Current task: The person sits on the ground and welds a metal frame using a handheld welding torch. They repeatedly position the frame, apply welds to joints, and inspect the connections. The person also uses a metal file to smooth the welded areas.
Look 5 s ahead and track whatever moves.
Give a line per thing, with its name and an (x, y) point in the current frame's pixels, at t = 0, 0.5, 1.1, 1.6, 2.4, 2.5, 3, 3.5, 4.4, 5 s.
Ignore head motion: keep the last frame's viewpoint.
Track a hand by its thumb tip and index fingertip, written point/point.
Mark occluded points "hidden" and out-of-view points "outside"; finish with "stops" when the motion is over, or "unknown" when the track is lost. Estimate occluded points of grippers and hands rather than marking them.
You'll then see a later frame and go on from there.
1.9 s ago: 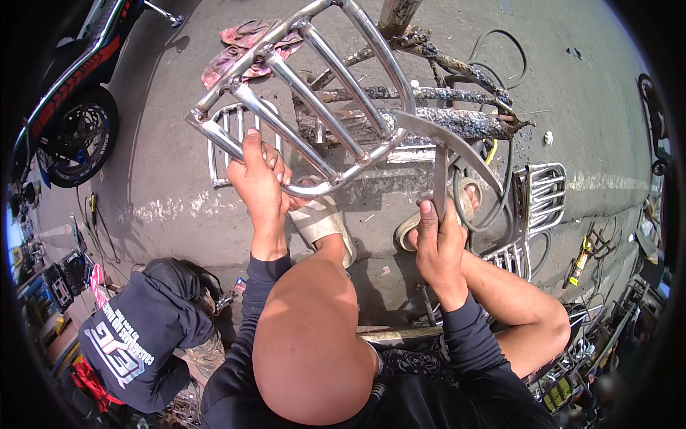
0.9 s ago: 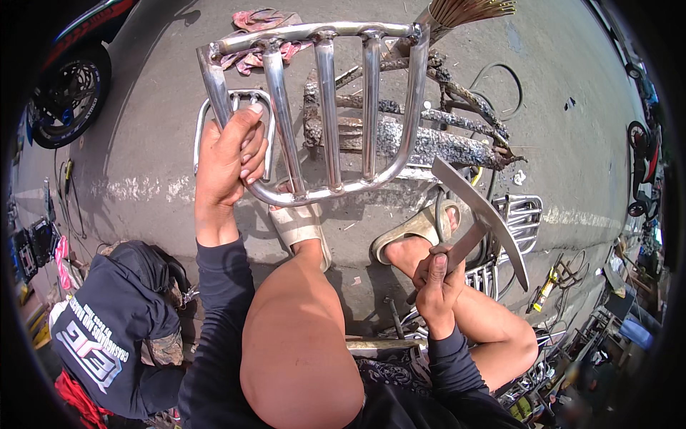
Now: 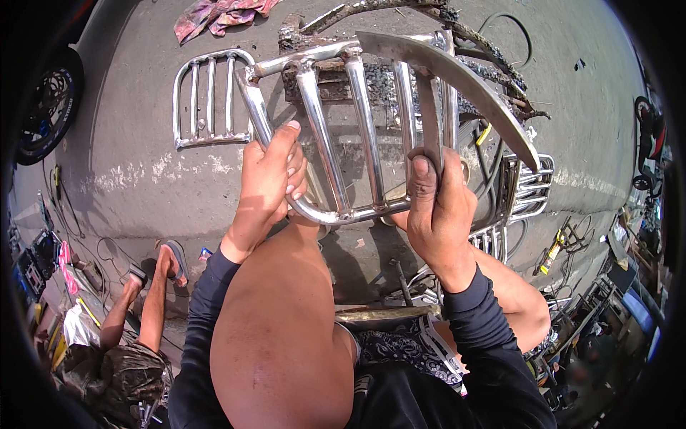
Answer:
steel tube rack frame: (354, 127) (357, 128) (356, 120) (357, 121) (359, 118) (360, 115) (366, 118) (357, 115) (362, 65) (399, 13)
metal chipping hammer: (431, 107) (485, 124) (533, 142) (484, 96) (509, 112) (509, 131) (519, 134) (484, 90) (381, 163) (362, 165)
left hand: (293, 124)/(283, 160) (296, 121)/(283, 159) (289, 116)/(276, 154) (289, 112)/(278, 153) (302, 109)/(289, 144) (300, 109)/(286, 144) (292, 103)/(284, 134) (297, 104)/(286, 134) (216, 118)/(232, 128) (336, 24)/(317, 61)
right hand: (413, 167)/(424, 143) (457, 176)/(453, 167) (490, 179)/(478, 172) (461, 149)/(463, 146) (478, 160)/(467, 161) (476, 171)/(464, 169) (489, 175)/(477, 168) (465, 139)/(464, 142) (383, 191)/(389, 184) (452, 123)/(469, 134)

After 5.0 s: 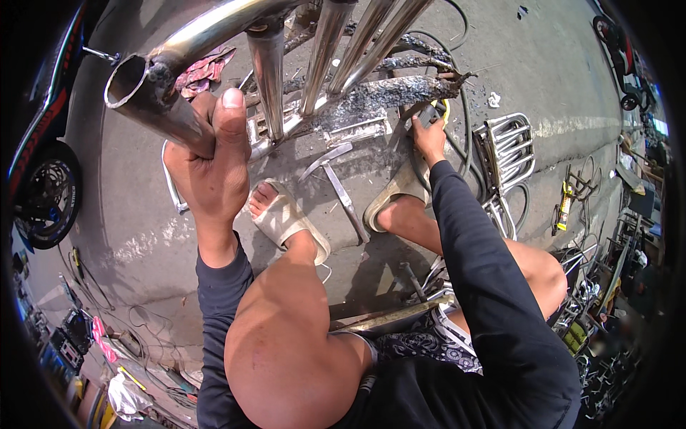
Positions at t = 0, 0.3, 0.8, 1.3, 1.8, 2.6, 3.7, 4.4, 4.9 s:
steel tube rack frame: (273, 64) (322, 45) (390, 43) (314, 19) (315, 28) (321, 49) (320, 65) (307, 32) (302, 48)
yellow welding electrode holder with rod: (439, 112) (446, 100) (596, 169) (571, 210) (530, 132) (515, 132) (526, 181) (530, 157) (522, 162)
left hand: (231, 98)/(234, 125) (265, 72)/(251, 115) (350, 17)/(304, 36) outside/(266, 2) (260, 29)/(255, 17) (287, 62)/(283, 41) (271, 41)/(268, 26) (228, 4)/(230, 11) (233, 3)/(234, 34)
right hand: (413, 119)/(435, 122) (435, 114)/(432, 119) (556, 202)/(561, 178) (528, 241)/(570, 159) (518, 202)/(540, 125) (497, 194)/(523, 125) (473, 301)/(500, 227) (506, 224)/(534, 148) (501, 236)/(533, 148)

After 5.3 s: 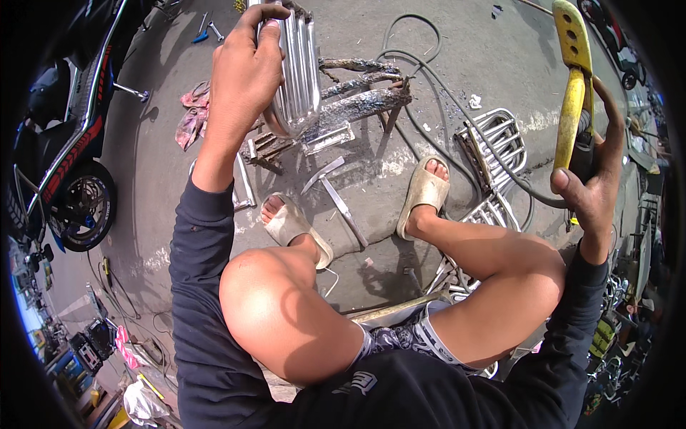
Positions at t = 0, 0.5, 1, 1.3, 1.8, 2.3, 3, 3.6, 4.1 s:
steel tube rack frame: (292, 73) (302, 77) (293, 115) (365, 102) (454, 98) (434, 88) (324, 93) (324, 98) (328, 101)
yellow welding electrode holder with rod: (575, 91) (569, 188) (563, 170) (574, 131) (592, 159) (626, 163) (554, 159) (462, 205) (395, 210)
left hand: (285, 28)/(280, 7) (296, 51)/(252, 26) (224, 82)/(251, 84) (395, 95)/(330, 45) (382, 49)/(368, 57) (328, 41)/(329, 48) (321, 66)/(282, 59) (301, 67)/(280, 72) (312, 63)/(297, 59)
right hand: (550, 173)/(588, 86) (528, 245)/(580, 175) (519, 232)/(572, 162) (540, 247)/(530, 123) (517, 281)/(546, 121) (613, 204)/(603, 114) (494, 208)/(573, 149) (449, 270)/(486, 184) (382, 264)/(419, 192)

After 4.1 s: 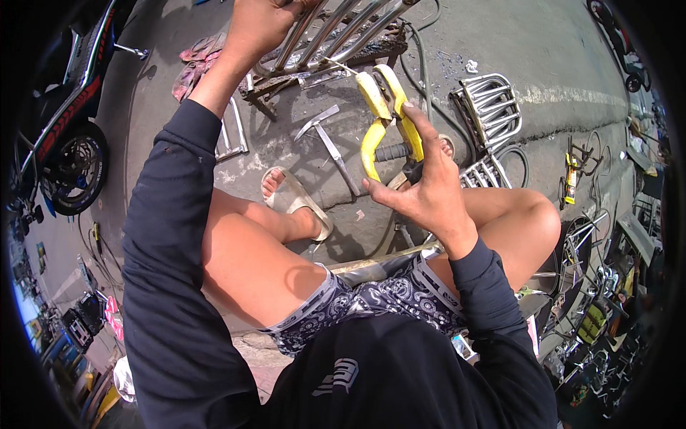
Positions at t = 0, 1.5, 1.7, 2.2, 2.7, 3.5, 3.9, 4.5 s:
steel tube rack frame: (327, 30) (331, 38) (337, 34) (326, 44) (338, 52) (331, 59) (329, 59) (326, 62)
yellow welding electrode holder with rod: (388, 123) (413, 97) (414, 97) (427, 153) (375, 156) (357, 151) (358, 152) (345, 163)
left hand: outside (327, 12)/(308, 13) (334, 13)/(316, 9) (336, 14)/(304, 18) (358, 23)/(322, 22) (359, 25)/(333, 30) (351, 20)/(325, 27) (361, 24)/(341, 30)
right hand: (374, 183)/(412, 104) (389, 138)/(434, 89) (390, 138)/(435, 88) (405, 212)/(449, 140) (364, 230)/(402, 149) (350, 222)/(384, 140) (353, 224)/(384, 147) (354, 228)/(371, 155)

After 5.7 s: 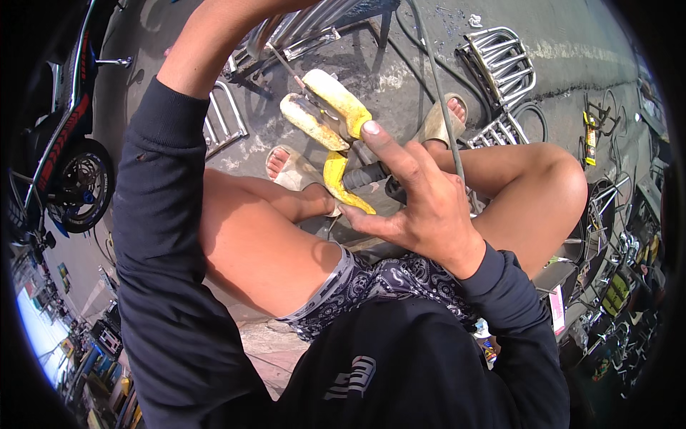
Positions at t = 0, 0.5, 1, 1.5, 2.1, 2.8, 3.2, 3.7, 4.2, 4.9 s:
yellow welding electrode holder with rod: (338, 134) (331, 134) (329, 130) (342, 128) (332, 128) (333, 128) (329, 132) (326, 131) stops

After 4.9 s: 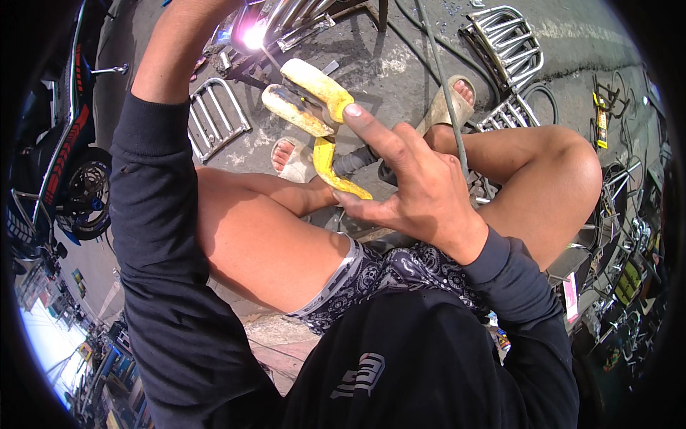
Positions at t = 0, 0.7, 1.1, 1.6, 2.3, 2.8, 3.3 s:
right hand: (355, 197)/(355, 109) (354, 200)/(349, 111) (355, 198)/(356, 109) (350, 201)/(339, 113) (350, 201)/(341, 110) (350, 195)/(347, 109) (347, 196)/(342, 106)

